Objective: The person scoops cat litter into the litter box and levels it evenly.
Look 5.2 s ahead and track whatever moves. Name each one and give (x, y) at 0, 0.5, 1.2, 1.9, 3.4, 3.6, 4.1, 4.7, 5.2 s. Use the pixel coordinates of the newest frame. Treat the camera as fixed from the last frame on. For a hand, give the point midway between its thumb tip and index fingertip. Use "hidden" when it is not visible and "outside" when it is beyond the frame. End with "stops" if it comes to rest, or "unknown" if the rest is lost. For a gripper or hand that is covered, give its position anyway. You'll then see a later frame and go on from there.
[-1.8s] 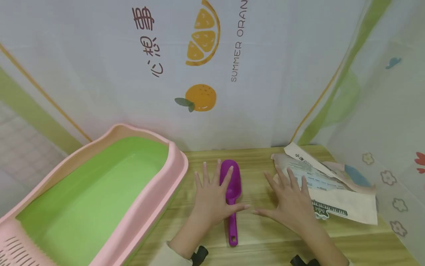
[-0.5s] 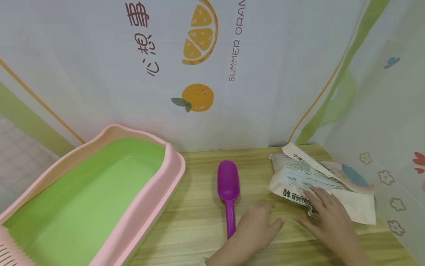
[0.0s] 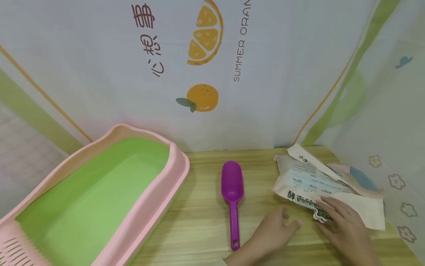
pale pink cat litter bag: (327, 186) (327, 186) (327, 185) (321, 184) stops
black and white bag clip: (319, 209) (319, 209) (320, 207) (313, 202) (310, 199) stops
left hand: (293, 216) (290, 203) (288, 197) (279, 189) (276, 184) stops
right hand: (312, 214) (313, 216) (311, 214) (305, 211) (306, 205) stops

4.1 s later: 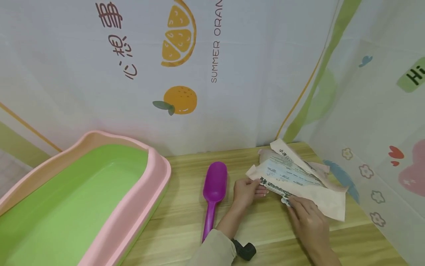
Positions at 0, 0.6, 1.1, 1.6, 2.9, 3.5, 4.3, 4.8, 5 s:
black and white bag clip: (288, 195) (287, 195) (287, 195) (287, 195) (284, 201) (283, 204) (277, 209) stops
right hand: (286, 202) (285, 202) (285, 201) (285, 202) (283, 209) (282, 213) (275, 217) stops

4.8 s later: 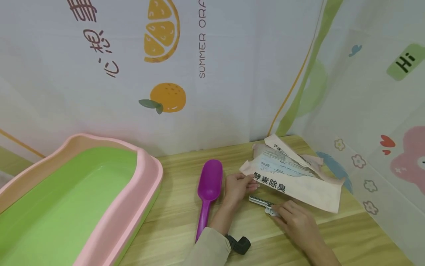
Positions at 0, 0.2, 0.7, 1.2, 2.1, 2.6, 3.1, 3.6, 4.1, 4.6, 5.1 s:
right hand: (269, 214) (269, 214) (267, 215) (265, 217) (265, 217) (266, 217) (265, 216) (267, 203) (288, 180) (292, 180) (292, 180)

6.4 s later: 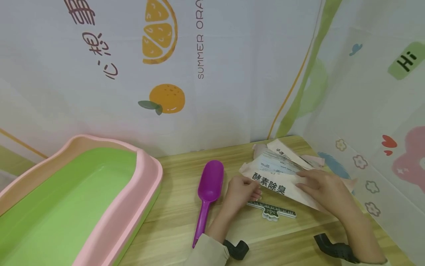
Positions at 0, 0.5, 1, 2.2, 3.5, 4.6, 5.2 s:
left hand: (258, 185) (264, 186) (270, 190) (273, 196) (271, 202) (269, 203) (265, 199)
right hand: (296, 181) (295, 183) (291, 190) (288, 191) (293, 193) (298, 188) (298, 181)

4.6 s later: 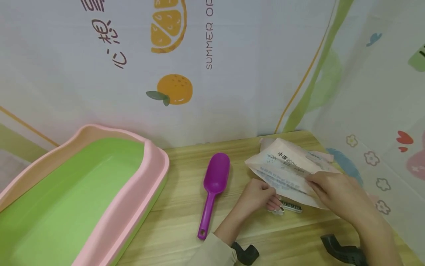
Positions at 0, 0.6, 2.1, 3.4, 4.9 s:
left hand: (275, 197) (271, 193) (267, 197) (261, 195) (256, 193)
right hand: (305, 183) (305, 176) (320, 168) (323, 158) (316, 147)

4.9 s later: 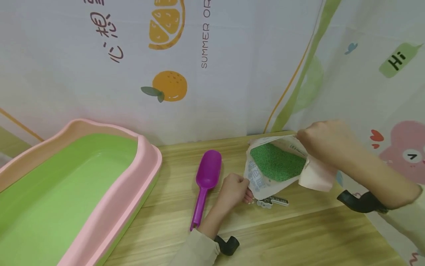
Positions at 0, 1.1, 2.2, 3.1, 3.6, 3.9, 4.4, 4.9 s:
left hand: (247, 188) (244, 187) (244, 183) (232, 183) (200, 202) (201, 209) (197, 205) (200, 200)

